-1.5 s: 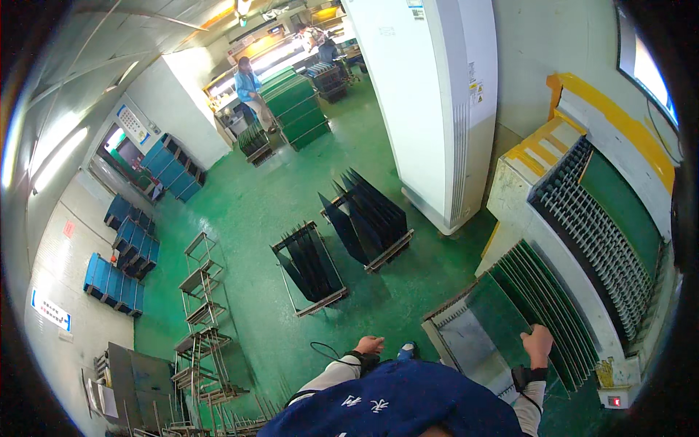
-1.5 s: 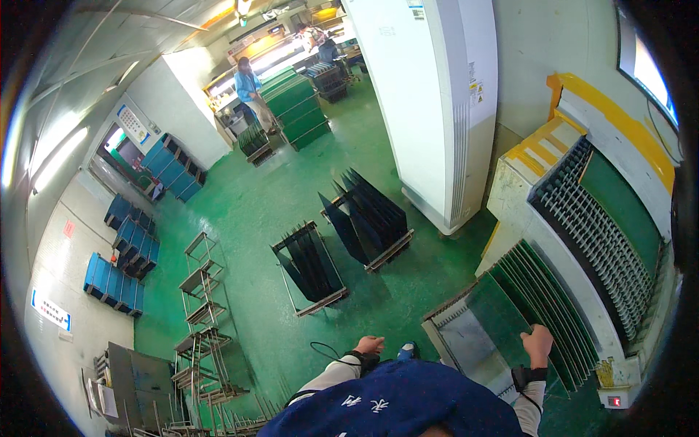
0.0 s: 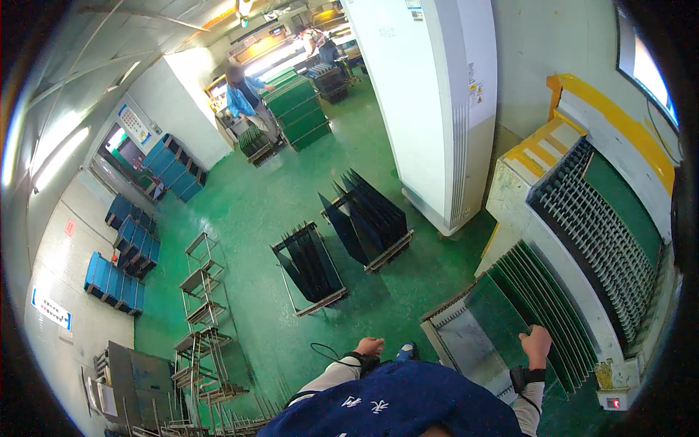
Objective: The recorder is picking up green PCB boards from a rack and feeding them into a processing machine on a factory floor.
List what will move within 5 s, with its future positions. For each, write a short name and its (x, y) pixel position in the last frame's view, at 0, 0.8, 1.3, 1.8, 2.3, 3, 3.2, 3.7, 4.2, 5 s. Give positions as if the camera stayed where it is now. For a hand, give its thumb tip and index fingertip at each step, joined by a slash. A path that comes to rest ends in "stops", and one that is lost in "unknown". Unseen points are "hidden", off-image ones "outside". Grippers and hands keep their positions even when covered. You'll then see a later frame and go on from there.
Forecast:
green PCB board: (501, 322) (502, 323) (501, 322) (502, 323) (508, 329) (518, 338) (525, 348) (589, 292) (602, 269) (620, 238)
left hand: (383, 339)/(382, 343) (383, 338)/(382, 342) (383, 338)/(382, 342) (383, 338)/(383, 342) (384, 339)/(383, 343) (406, 344)/(408, 344) (428, 358)/(432, 358) (431, 366)/(438, 366) (422, 367)/(433, 364) (429, 364)/(435, 362)

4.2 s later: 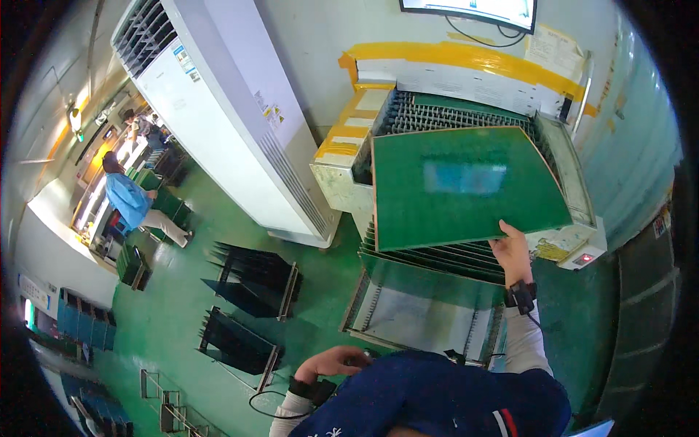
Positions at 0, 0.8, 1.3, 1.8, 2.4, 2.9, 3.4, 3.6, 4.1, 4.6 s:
green PCB board: (464, 186) (473, 146) (456, 135) stops
green PCB board: (435, 284) (435, 284) (435, 284) (435, 284) (435, 284) (435, 284) (435, 284) (435, 284) (435, 284) (421, 276)
left hand: (361, 372)/(369, 363) (364, 366)/(370, 360) (370, 360)/(373, 358) (375, 358)/(378, 355) (376, 361)/(380, 356) (367, 365)/(371, 361) (350, 372)/(355, 366) (341, 378)/(349, 368) stops
right hand: (503, 223)/(503, 218) (489, 178)/(480, 184) (489, 182)/(483, 185) (486, 180)/(480, 187) (447, 270)/(447, 265) (436, 286)/(435, 270) (431, 300)/(430, 279) (428, 303)/(424, 283) (432, 281)/(432, 270) (440, 271)/(442, 264)

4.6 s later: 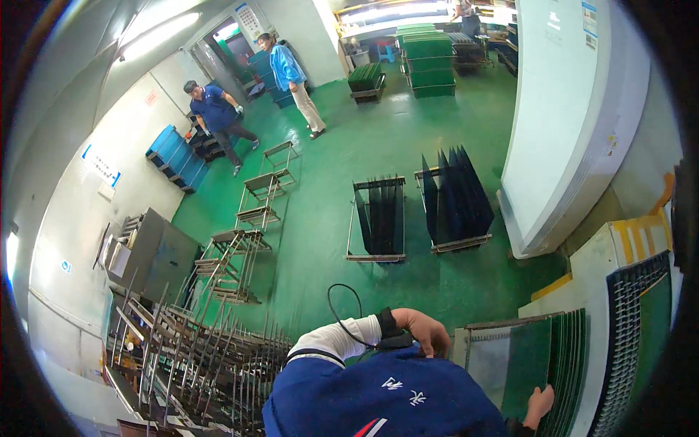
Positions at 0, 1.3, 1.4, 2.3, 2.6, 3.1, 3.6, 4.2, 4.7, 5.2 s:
left hand: (428, 361)/(442, 359) (425, 361)/(439, 357) (426, 360)/(439, 356) (425, 362)/(440, 361) (425, 362)/(440, 361) (423, 364)/(431, 359) (425, 364)/(436, 360) (426, 347)/(426, 346) (394, 307)/(390, 313) (406, 313)/(403, 317)

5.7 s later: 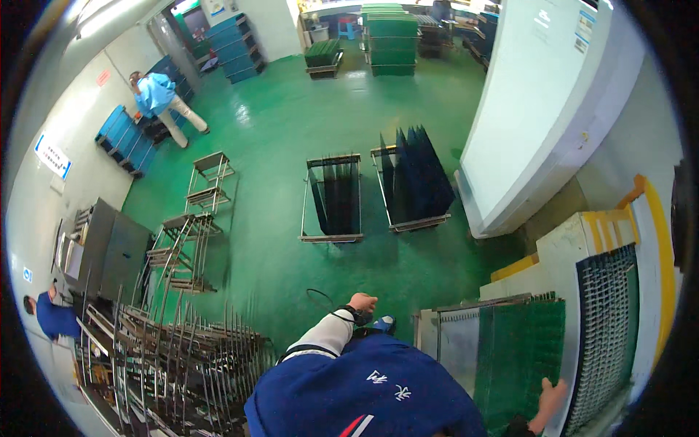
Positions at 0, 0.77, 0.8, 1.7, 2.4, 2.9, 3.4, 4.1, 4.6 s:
green PCB board: (519, 366) (599, 369) (600, 371) (618, 350) (626, 336) stops
left hand: (377, 299)/(373, 301) (381, 300)/(379, 303) (381, 300)/(379, 304) (377, 300)/(375, 304) (382, 304)/(380, 307) (384, 305)/(381, 308) (390, 304)/(389, 308) (380, 303)/(377, 305) (382, 301)/(378, 305)
right hand: (546, 385)/(559, 380) (562, 429)/(564, 422) (561, 429)/(563, 423) (586, 381)/(583, 376) (590, 371)/(585, 367) (531, 370)/(533, 366) (514, 374)/(522, 371) stops

